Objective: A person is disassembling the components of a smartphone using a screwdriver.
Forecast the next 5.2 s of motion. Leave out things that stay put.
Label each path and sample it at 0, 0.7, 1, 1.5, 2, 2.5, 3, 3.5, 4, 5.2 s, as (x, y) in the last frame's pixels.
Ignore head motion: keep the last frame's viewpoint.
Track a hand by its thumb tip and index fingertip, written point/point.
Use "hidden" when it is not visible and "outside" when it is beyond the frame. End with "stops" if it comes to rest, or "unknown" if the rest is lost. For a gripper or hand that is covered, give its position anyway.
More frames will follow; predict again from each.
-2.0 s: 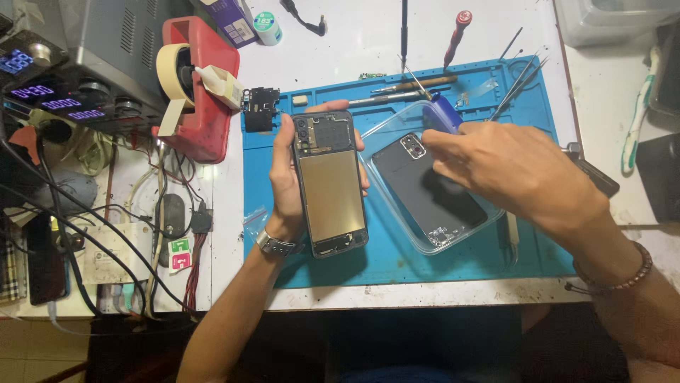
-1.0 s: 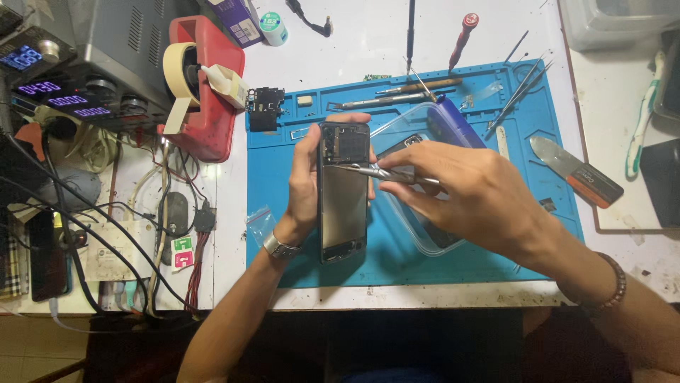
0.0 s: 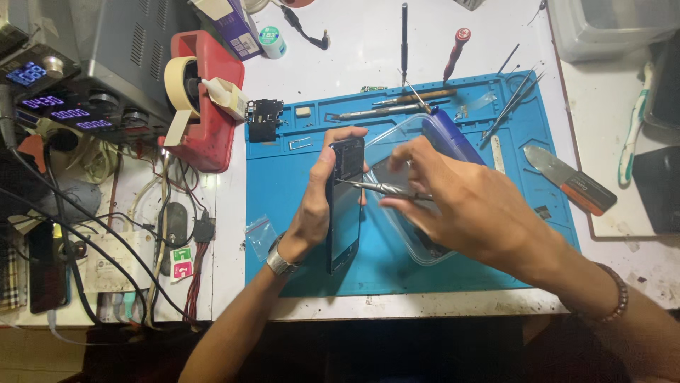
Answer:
silver precision screwdriver: (393, 190) (378, 187) (382, 189) (397, 176) (412, 163) (427, 151) (422, 153) (417, 154) (416, 155) (422, 161)
left hand: (330, 153)/(366, 140) (329, 157)/(367, 140) (330, 157)/(368, 141) (321, 151)/(361, 139) (301, 141)/(353, 130) (304, 139)/(365, 128) (314, 146)/(374, 133) (323, 153)/(372, 129) (337, 157)/(377, 127) (339, 153)/(376, 127)
right hand: (386, 216)/(401, 176) (390, 210)/(401, 193) (393, 216)/(390, 193) (439, 178)/(429, 167) (441, 152)/(458, 151) (437, 174)/(436, 155) (420, 171)/(412, 148) (413, 170)/(405, 154) (431, 151)/(451, 185) (423, 191)/(433, 158)

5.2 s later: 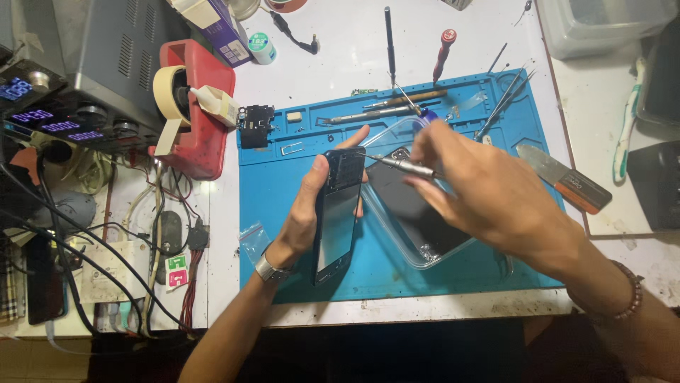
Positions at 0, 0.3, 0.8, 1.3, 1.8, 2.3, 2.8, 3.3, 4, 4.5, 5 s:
silver precision screwdriver: (409, 166) (410, 167) (411, 163) (402, 169) (393, 176) (383, 183) (379, 183) (378, 183) (384, 185) (398, 189) hidden
left hand: (323, 161)/(362, 132) (322, 161)/(362, 134) (320, 157)/(362, 132) (300, 150)/(352, 127) (297, 149)/(354, 128) (301, 150)/(355, 130) (301, 153)/(352, 128) (318, 161)/(353, 129) (320, 164)/(354, 131) (321, 162)/(355, 130) (300, 154)/(346, 124)
right hand: (411, 196)/(420, 163) (414, 194)/(427, 152) (412, 184)/(414, 165) (426, 186)/(432, 172) (414, 166)/(388, 117) (391, 203)/(377, 178) (385, 202)/(374, 179) (394, 191)/(418, 201) (399, 186)/(429, 206) (386, 220)/(393, 165) (422, 178)/(409, 160)

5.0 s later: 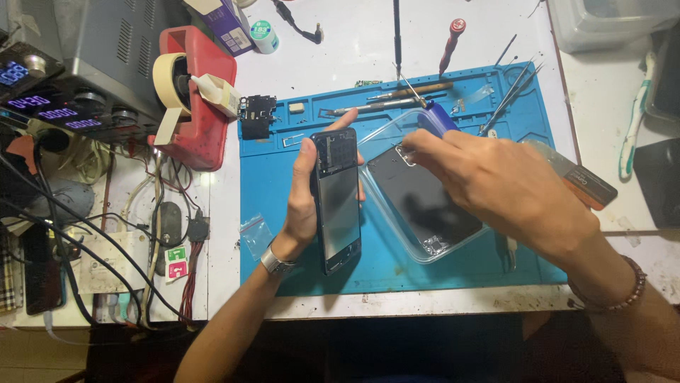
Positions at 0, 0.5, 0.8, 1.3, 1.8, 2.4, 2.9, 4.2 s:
opened smartphone without back cover: (337, 200) (337, 203) (341, 211) (337, 209) (337, 207) (342, 214) (340, 213) (336, 208)
silver precision screwdriver: hidden hidden hidden (445, 231) (422, 183) (370, 184) (370, 186) (420, 151)
left hand: (305, 144)/(352, 115) (301, 148)/(353, 117) (309, 157)/(367, 124) (301, 163)/(356, 121) (297, 154)/(356, 117) (309, 151)/(373, 129) (307, 145)/(380, 129) (303, 138)/(373, 124)
right hand: (429, 171)/(416, 152) (422, 172)/(427, 152) (386, 215)/(362, 196) (375, 211)/(341, 189) (390, 188)/(390, 176) (377, 194)/(371, 183) (376, 201)/(351, 180) (420, 163)/(397, 167)

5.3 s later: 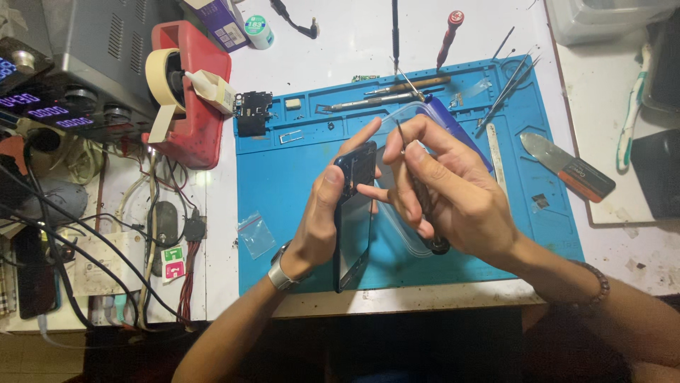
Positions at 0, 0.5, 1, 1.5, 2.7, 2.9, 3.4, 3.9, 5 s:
opened smartphone without back cover: (355, 215) (355, 218) (357, 217) (361, 216) (355, 227) stops
silver precision screwdriver: (419, 189) (420, 165) (430, 167) (424, 170) hidden hidden hidden (432, 239) (438, 158)
left hand: (335, 170)/(375, 128) (334, 171)/(385, 134) (331, 164)/(385, 130) (338, 176)/(382, 129) (340, 159)/(398, 144) (344, 160)/(398, 143) (352, 163)/(394, 144) (355, 162)/(378, 226) (346, 163)/(398, 151)
right hand: (411, 157)/(393, 168) (419, 139)/(398, 152) (436, 141)/(409, 156) (425, 148)/(403, 160) (406, 217)/(382, 225) (401, 225)/(379, 227) (390, 226)/(373, 227) (398, 197)/(374, 203) (441, 138)/(414, 156)

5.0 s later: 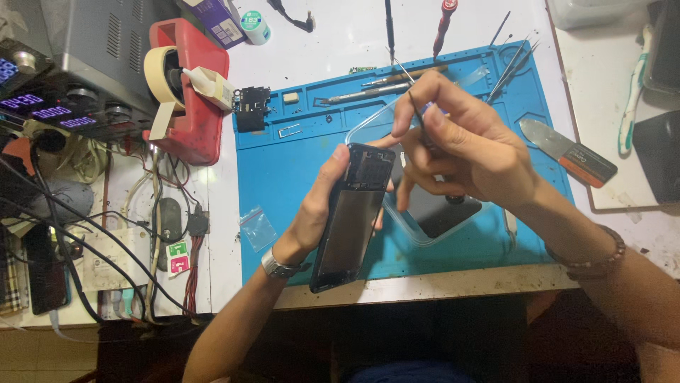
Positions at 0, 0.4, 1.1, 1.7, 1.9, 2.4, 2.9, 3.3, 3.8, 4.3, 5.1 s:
opened smartphone without back cover: (352, 217) (336, 197) (335, 202) (333, 203) (328, 203) (337, 205) (335, 208) (332, 208) (320, 222) (312, 203) (314, 150)
silver precision screwdriver: (428, 138) (395, 151) (406, 136) (386, 146) (392, 146) (411, 147) (397, 148) (410, 135) (360, 151) (407, 130) (422, 138)
left hand: (341, 150)/(394, 138) (315, 127)/(372, 117) (318, 129)/(372, 125) (318, 142)/(368, 134) (328, 141)/(367, 141) (327, 137)/(374, 143) (327, 136)/(373, 146) (319, 127)/(377, 150) (312, 125)/(372, 219) (318, 128)/(389, 149) (272, 83)/(339, 68)
right hand: (430, 118)/(405, 138) (409, 170)/(398, 154) (397, 161)/(382, 137) (403, 143)/(405, 189) (399, 156)/(415, 177) (395, 177)/(414, 116) (399, 171)/(400, 160) (409, 155)/(411, 140) (378, 169)/(361, 152) (403, 143)/(393, 133) (413, 160)/(444, 148)

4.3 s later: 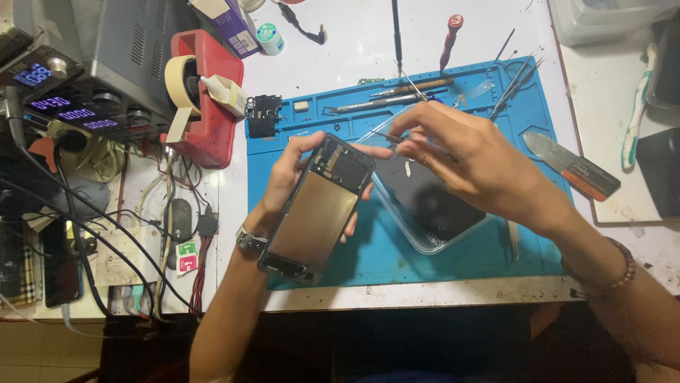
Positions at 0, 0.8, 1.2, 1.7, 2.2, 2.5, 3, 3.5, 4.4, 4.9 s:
opened smartphone without back cover: (318, 209) (321, 159) (333, 184) (333, 185) (336, 185) (337, 184) (335, 184) (338, 185) (324, 166) (308, 140)
silver precision screwdriver: (409, 143) (425, 150) (415, 119) (406, 134) (400, 132) (405, 135) (417, 140) (403, 137) hidden hidden
left hand: (325, 138)/(393, 159) (284, 96)/(347, 82) (318, 127)/(379, 124) (332, 125)/(380, 129) (336, 127)/(378, 124) (347, 130)/(382, 114) (345, 127)/(381, 116) (348, 128)/(383, 113) (296, 107)/(358, 86) (254, 101)/(339, 108)
right hand: (405, 154)/(396, 145) (416, 171)/(446, 160) (425, 147)/(396, 109) (404, 151)/(409, 138) (410, 142)/(412, 139) (418, 139)/(434, 169) (407, 173)/(443, 124) (416, 142)/(421, 160) (435, 164)/(447, 166) (445, 140)/(410, 102)

